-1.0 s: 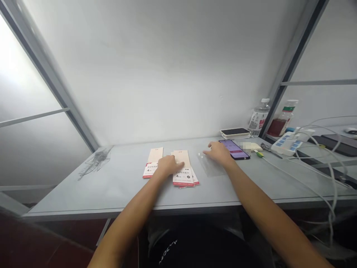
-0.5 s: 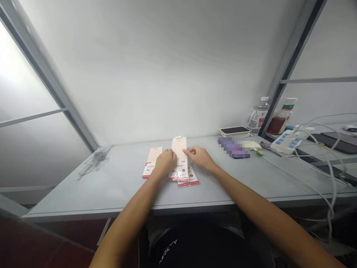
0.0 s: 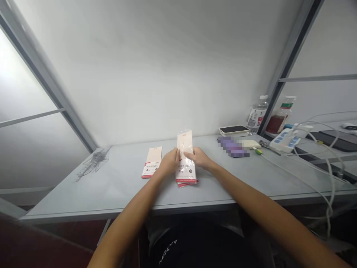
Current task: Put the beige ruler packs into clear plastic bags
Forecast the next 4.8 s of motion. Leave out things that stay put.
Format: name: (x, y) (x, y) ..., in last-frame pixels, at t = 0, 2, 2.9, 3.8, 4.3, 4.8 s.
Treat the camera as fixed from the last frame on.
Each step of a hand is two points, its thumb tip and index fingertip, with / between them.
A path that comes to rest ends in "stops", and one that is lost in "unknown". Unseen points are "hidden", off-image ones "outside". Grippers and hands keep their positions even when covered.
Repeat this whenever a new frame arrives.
beige ruler pack with red and white label: (185, 156) (160, 153) (151, 162) stops
beige ruler pack with red and white label: (185, 184) (185, 184) (185, 184) (184, 156) (187, 156) (187, 151)
clear plastic bag: (185, 156) (203, 154) (205, 160) hidden hidden hidden
clear plastic bag: (185, 184) (185, 184) (185, 184) (184, 155) (187, 156) (186, 151)
left hand: (180, 151)/(178, 158) (157, 149)/(154, 153) (179, 158)/(171, 160) (178, 151)/(176, 154) (180, 152)/(178, 159) (172, 148)/(172, 152)
right hand: (183, 154)/(184, 157) (198, 149)/(199, 146) (197, 149)/(198, 146) (181, 151)/(180, 155) (182, 153)/(183, 157) (185, 147)/(183, 147)

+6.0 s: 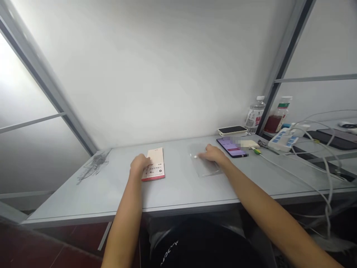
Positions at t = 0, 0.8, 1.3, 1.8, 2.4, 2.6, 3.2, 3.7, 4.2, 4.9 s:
beige ruler pack with red and white label: (155, 163) (156, 163) (164, 154) (178, 149) (168, 142) (171, 145) (174, 145) (167, 144) (163, 141) (166, 144)
clear plastic bag: (205, 161) (206, 162) (195, 156) (189, 150) (187, 148) (186, 147) (192, 145) (188, 144) (188, 146) (189, 153)
left hand: (150, 160)/(147, 162) (160, 163)/(151, 162) (165, 149)/(159, 144) (179, 150)/(179, 151) (166, 144)/(166, 142) (171, 146)/(171, 144) (181, 152)/(174, 145) (173, 147)/(165, 141) (171, 145)/(162, 140) (172, 146)/(166, 144)
right hand: (198, 155)/(205, 152) (198, 155)/(205, 155) (192, 143)/(189, 146) (185, 147)/(181, 149) (188, 144)/(182, 140) (188, 144)/(184, 137) (185, 147)/(187, 146) (183, 152)/(184, 151) (183, 151)/(186, 152) (182, 153)/(183, 153)

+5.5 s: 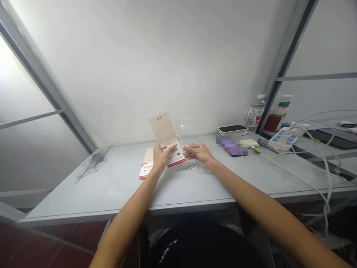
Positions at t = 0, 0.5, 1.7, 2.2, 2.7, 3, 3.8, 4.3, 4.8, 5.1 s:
beige ruler pack with red and white label: (168, 140) (165, 139) (167, 141) (173, 142) (176, 148) (177, 154) (179, 158) (179, 158) (179, 163) (180, 164)
clear plastic bag: (190, 147) (191, 147) (190, 143) (193, 142) (190, 146) (188, 149) (190, 153) (189, 154) (193, 159) (193, 160)
left hand: (174, 146)/(168, 141) (172, 143)/(166, 140) (174, 145)/(170, 143) (176, 145)/(176, 149) (179, 148)/(180, 153) (174, 144)/(175, 145) (176, 148)/(177, 149) (177, 149)/(177, 147) stops
right hand: (184, 147)/(185, 150) (182, 148)/(180, 148) (183, 148)/(183, 145) (186, 144)/(189, 143) (184, 146)/(183, 142) (184, 148)/(181, 142) (186, 146)/(185, 137) stops

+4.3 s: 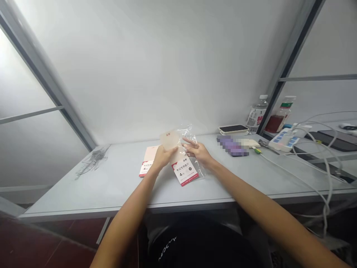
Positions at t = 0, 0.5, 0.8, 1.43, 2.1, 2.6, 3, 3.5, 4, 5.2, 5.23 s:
beige ruler pack with red and white label: (179, 157) (180, 162) (180, 162) (180, 163) (181, 167) (182, 168) (180, 166) (180, 166) (183, 168) (183, 171) (182, 171)
clear plastic bag: (190, 153) (194, 158) (194, 159) (195, 161) (195, 165) (197, 167) (196, 165) (194, 164) (193, 162) (194, 168) (193, 168)
left hand: (178, 148)/(178, 146) (179, 148)/(179, 147) (180, 149)/(180, 146) (177, 144)/(179, 144) (181, 149)/(181, 146) (182, 149)/(182, 148) (179, 150)/(180, 147) (176, 146)/(181, 146) (172, 144)/(179, 144) stops
right hand: (185, 145)/(183, 139) (186, 145)/(183, 139) (187, 144)/(185, 138) (184, 151)/(184, 147) (184, 151)/(180, 149) (183, 150)/(186, 137) (186, 147)/(190, 134) (183, 151)/(183, 146) (183, 157)/(182, 149) (180, 159)/(179, 155) (180, 159)/(179, 155)

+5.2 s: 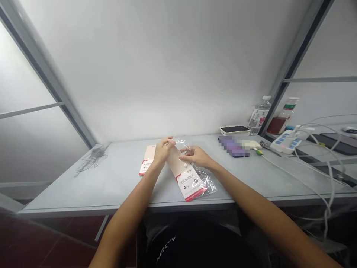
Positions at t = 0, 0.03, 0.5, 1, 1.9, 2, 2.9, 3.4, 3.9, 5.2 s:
beige ruler pack with red and white label: (184, 170) (182, 170) (182, 168) (182, 169) (178, 162) (178, 162) (179, 162) (180, 159) (184, 155) (190, 147)
clear plastic bag: (194, 167) (194, 167) (193, 165) (192, 166) (194, 160) (194, 160) (194, 160) (189, 158) (187, 155) (188, 146)
left hand: (175, 142)/(175, 146) (175, 142)/(175, 145) (175, 139)/(176, 140) (172, 139)/(170, 137) (170, 138)/(170, 144) (170, 138)/(171, 143) (179, 143)/(178, 144) (177, 140)/(179, 144) (180, 144)/(178, 148) (172, 137)/(180, 147)
right hand: (181, 159)/(180, 154) (180, 158)/(180, 154) (181, 154)/(178, 148) (181, 156)/(178, 146) (183, 151)/(183, 138) (184, 151)/(184, 137) (184, 150)/(187, 149) (185, 146)/(187, 147) (186, 144)/(187, 148) (187, 145)/(185, 146)

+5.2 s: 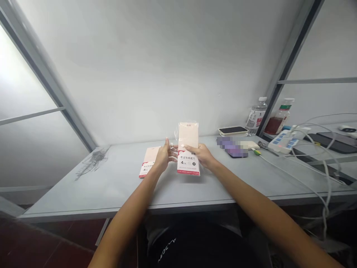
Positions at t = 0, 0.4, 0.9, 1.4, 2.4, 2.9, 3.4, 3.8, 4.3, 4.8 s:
beige ruler pack with red and white label: (150, 162) (150, 162) (150, 162) (150, 162) (150, 162) (154, 161) (151, 157) (153, 151) (184, 150) (180, 148)
beige ruler pack with red and white label: (189, 149) (187, 152) (186, 153) (182, 154) (183, 165) stops
clear plastic bag: hidden hidden hidden hidden (207, 162) (208, 162) (209, 158) (195, 149) (195, 163) (182, 153)
clear plastic bag: (187, 148) (187, 151) (186, 153) (182, 154) (183, 165) stops
left hand: (171, 139)/(179, 149) (181, 147)/(183, 154) (181, 148)/(181, 155) (179, 148)/(176, 158) (163, 161)/(155, 160) (161, 162)/(150, 158) (155, 158)/(146, 150) (156, 150)/(149, 148) (183, 149)/(183, 149) (179, 147)/(178, 148)
right hand: (186, 147)/(184, 148) (184, 150)/(182, 152) (183, 152)/(181, 152) (184, 149)/(185, 153) (196, 159)/(206, 155) (197, 162)/(207, 158) (195, 149)/(205, 151) (193, 143)/(195, 147) (186, 147)/(186, 145) (187, 146)/(184, 149)

